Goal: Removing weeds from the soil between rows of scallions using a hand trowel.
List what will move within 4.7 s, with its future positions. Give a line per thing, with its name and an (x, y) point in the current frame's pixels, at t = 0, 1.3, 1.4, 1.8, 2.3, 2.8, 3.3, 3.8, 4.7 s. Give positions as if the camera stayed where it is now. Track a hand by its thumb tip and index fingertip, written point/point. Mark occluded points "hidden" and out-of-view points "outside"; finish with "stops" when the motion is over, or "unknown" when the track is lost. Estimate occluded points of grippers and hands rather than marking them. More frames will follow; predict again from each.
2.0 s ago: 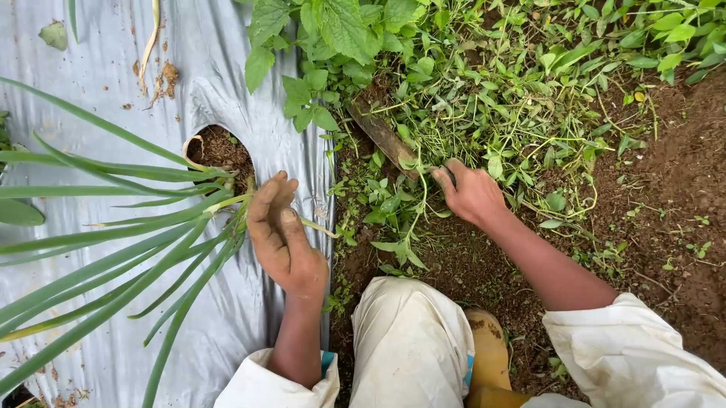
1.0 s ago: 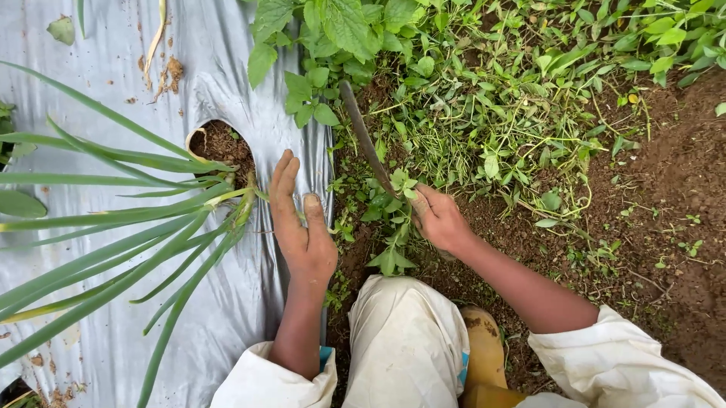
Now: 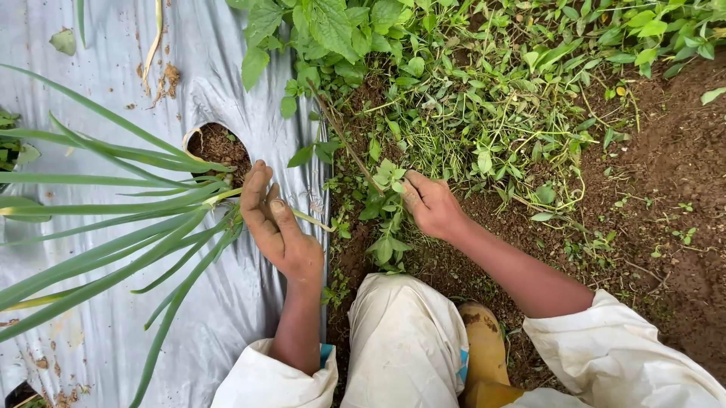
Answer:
flat-bladed hand trowel: (368, 175) (367, 163) (390, 160) (437, 172) (420, 201) (439, 221) (458, 224) (450, 238) (478, 237)
long leafy weed sprig: (394, 218) (396, 217) (404, 221) (430, 215) (422, 240) (433, 243) (446, 245) (440, 257) (456, 259)
left hand: (272, 203)/(260, 177) (274, 201)/(263, 174) (273, 200)/(265, 173) (273, 199)/(264, 173) (275, 200)/(262, 174) (281, 196)/(272, 170) (293, 195)/(289, 169) (341, 191)/(340, 169) (342, 190)/(341, 167)
right hand: (404, 183)/(407, 198) (399, 179)/(405, 186) (418, 182)/(424, 189) (456, 203)/(460, 209) (448, 227)/(456, 222) (466, 239)/(480, 239) (477, 244)/(489, 245) (471, 249)/(479, 240) (502, 267)/(511, 250)

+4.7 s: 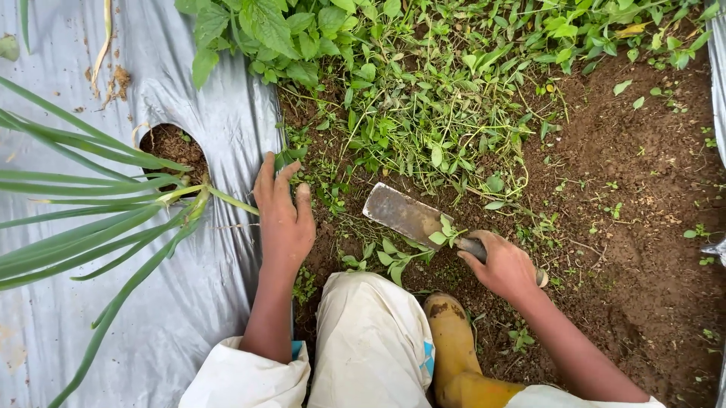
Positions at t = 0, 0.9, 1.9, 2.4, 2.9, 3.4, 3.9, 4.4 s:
flat-bladed hand trowel: (440, 230) (536, 176) (520, 157) (537, 134) (514, 143) (524, 108) (507, 123) (510, 112)
long leafy weed sprig: (420, 252) (470, 232) (463, 228) stops
left hand: (301, 185)/(299, 164) (403, 174)/(364, 143) (427, 148)/(386, 123) (435, 148)/(391, 123) (448, 166)/(408, 136) (458, 167)/(425, 152) (440, 155)/(420, 150) (431, 146)/(391, 119)
right hand: (463, 257)/(471, 241) (524, 206)/(521, 203) (512, 185)/(512, 181) (520, 170)/(519, 166) (510, 175)/(511, 169) (516, 145)/(519, 134) (512, 155)/(511, 151) (502, 149)/(507, 141)

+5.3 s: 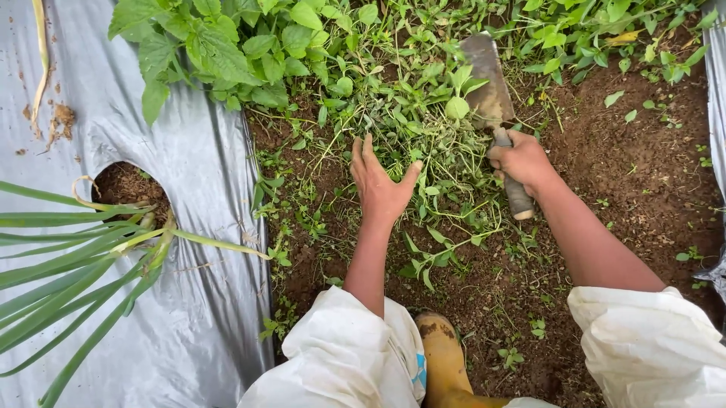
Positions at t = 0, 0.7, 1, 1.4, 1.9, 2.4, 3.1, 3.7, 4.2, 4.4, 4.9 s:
flat-bladed hand trowel: (496, 118) (492, 120) (484, 126) (499, 110) (471, 140) (481, 124) (480, 131) (477, 154) (480, 167) (497, 141) (489, 174)
pile of loose green weeds: (420, 130) (420, 132) (419, 133) (421, 133) (420, 134) (420, 135) (421, 139) (425, 153) (426, 158) stops
right hand: (488, 157)/(490, 146) (487, 158)/(491, 142) (492, 162)/(494, 160) (493, 146)/(489, 141) (485, 175)/(486, 151) (491, 160)/(490, 143) (496, 167)/(490, 158) (499, 184)/(491, 166) (496, 202)/(492, 198) (501, 186)/(506, 181) (493, 215)/(493, 212)

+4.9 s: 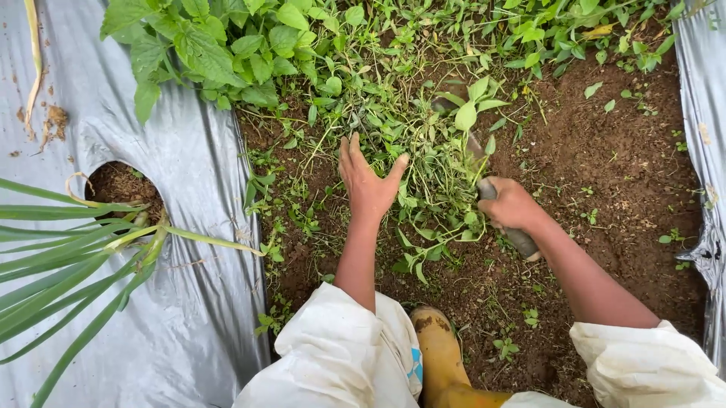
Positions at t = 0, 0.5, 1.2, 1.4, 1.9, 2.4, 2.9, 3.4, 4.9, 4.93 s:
flat-bladed hand trowel: (478, 168) (475, 183) (463, 119) (453, 130) (456, 119) (459, 110) (451, 120) (448, 116) (438, 183) (442, 186)
pile of loose green weeds: (417, 156) (417, 174) (418, 175) (415, 177) (415, 178) (416, 178) (417, 177) (418, 177) (411, 193) (411, 193)
left hand: (406, 158)/(353, 134) (410, 165)/(361, 140) (401, 173)/(386, 165) (407, 177)/(395, 170) (410, 184)/(399, 175) (402, 165)/(387, 153) (397, 157)/(367, 134) (396, 157)/(363, 132) (382, 154)/(328, 132) (381, 155)/(327, 133)
right hand: (483, 208)/(483, 205) (488, 219)/(489, 211) (469, 160)/(472, 149) (465, 169)/(468, 153) (467, 158)/(470, 143) (467, 151)/(471, 134) (467, 161)/(468, 144) (458, 160)/(463, 150) (465, 210)/(461, 206) (466, 213)/(462, 209)

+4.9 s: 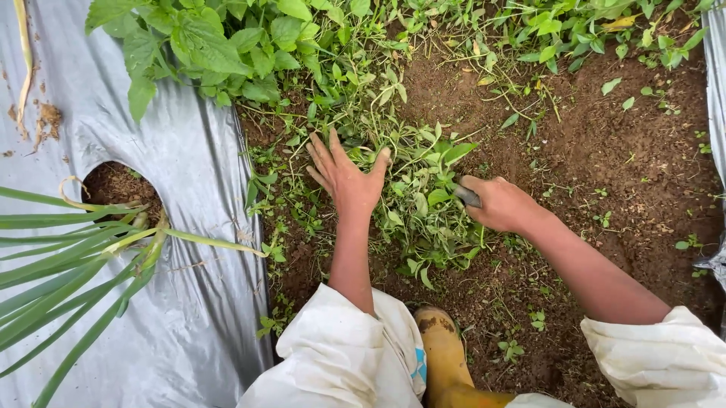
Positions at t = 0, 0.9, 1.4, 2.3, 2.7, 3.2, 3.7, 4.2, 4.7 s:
flat-bladed hand trowel: (449, 185) (492, 129) (467, 110) (430, 142) (433, 146) (462, 109) (433, 126) (457, 107) (438, 134)
pile of loose green weeds: (417, 193) (442, 198) (437, 199) (435, 209) (437, 209) (437, 208) (437, 209) (435, 210) (441, 214)
left hand: (388, 153)/(332, 130) (414, 188)/(406, 169) (420, 198)/(419, 179) (418, 202)/(416, 180) (418, 202)/(418, 183) (420, 203)/(421, 188) (418, 203)/(421, 186) (420, 204)/(419, 181) (426, 214)/(427, 192)
right hand: (474, 213)/(470, 209) (496, 174)/(506, 162) (478, 148)/(482, 137) (465, 178)/(451, 163) (470, 180)/(459, 170) (454, 150)/(465, 143) (449, 163)/(453, 151) (448, 148)/(458, 140) (455, 165)/(460, 154)

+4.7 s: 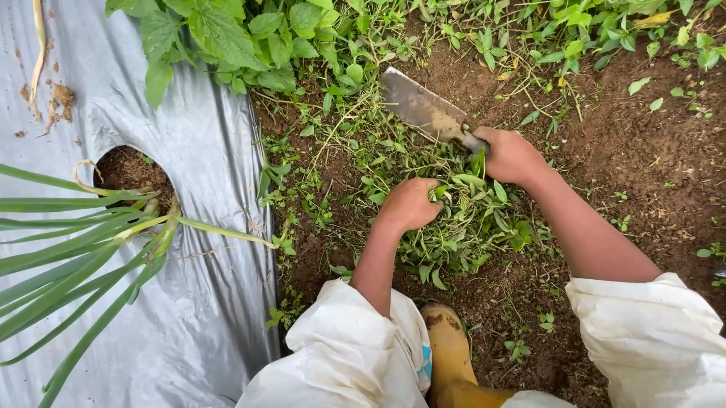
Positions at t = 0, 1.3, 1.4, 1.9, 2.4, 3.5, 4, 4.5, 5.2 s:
flat-bladed hand trowel: (451, 127) (444, 123) (456, 108) (436, 136) (445, 119) (520, 137) (491, 186) (515, 195) (520, 234)
left hand: (438, 209)/(439, 186) (428, 199)/(418, 176) (430, 206)/(425, 182) (431, 226)/(428, 204) (390, 174)/(374, 169) (425, 200)/(414, 168) (417, 199)/(410, 189) (452, 228)/(407, 203) (449, 232)/(402, 211)
right hand: (468, 160)/(474, 148) (477, 160)/(473, 143) (473, 147)/(473, 130) (465, 170)/(459, 157) (460, 162)/(460, 148) (525, 185)/(531, 179) (519, 235)/(519, 210) (514, 250)/(520, 223) (523, 275)/(529, 251)

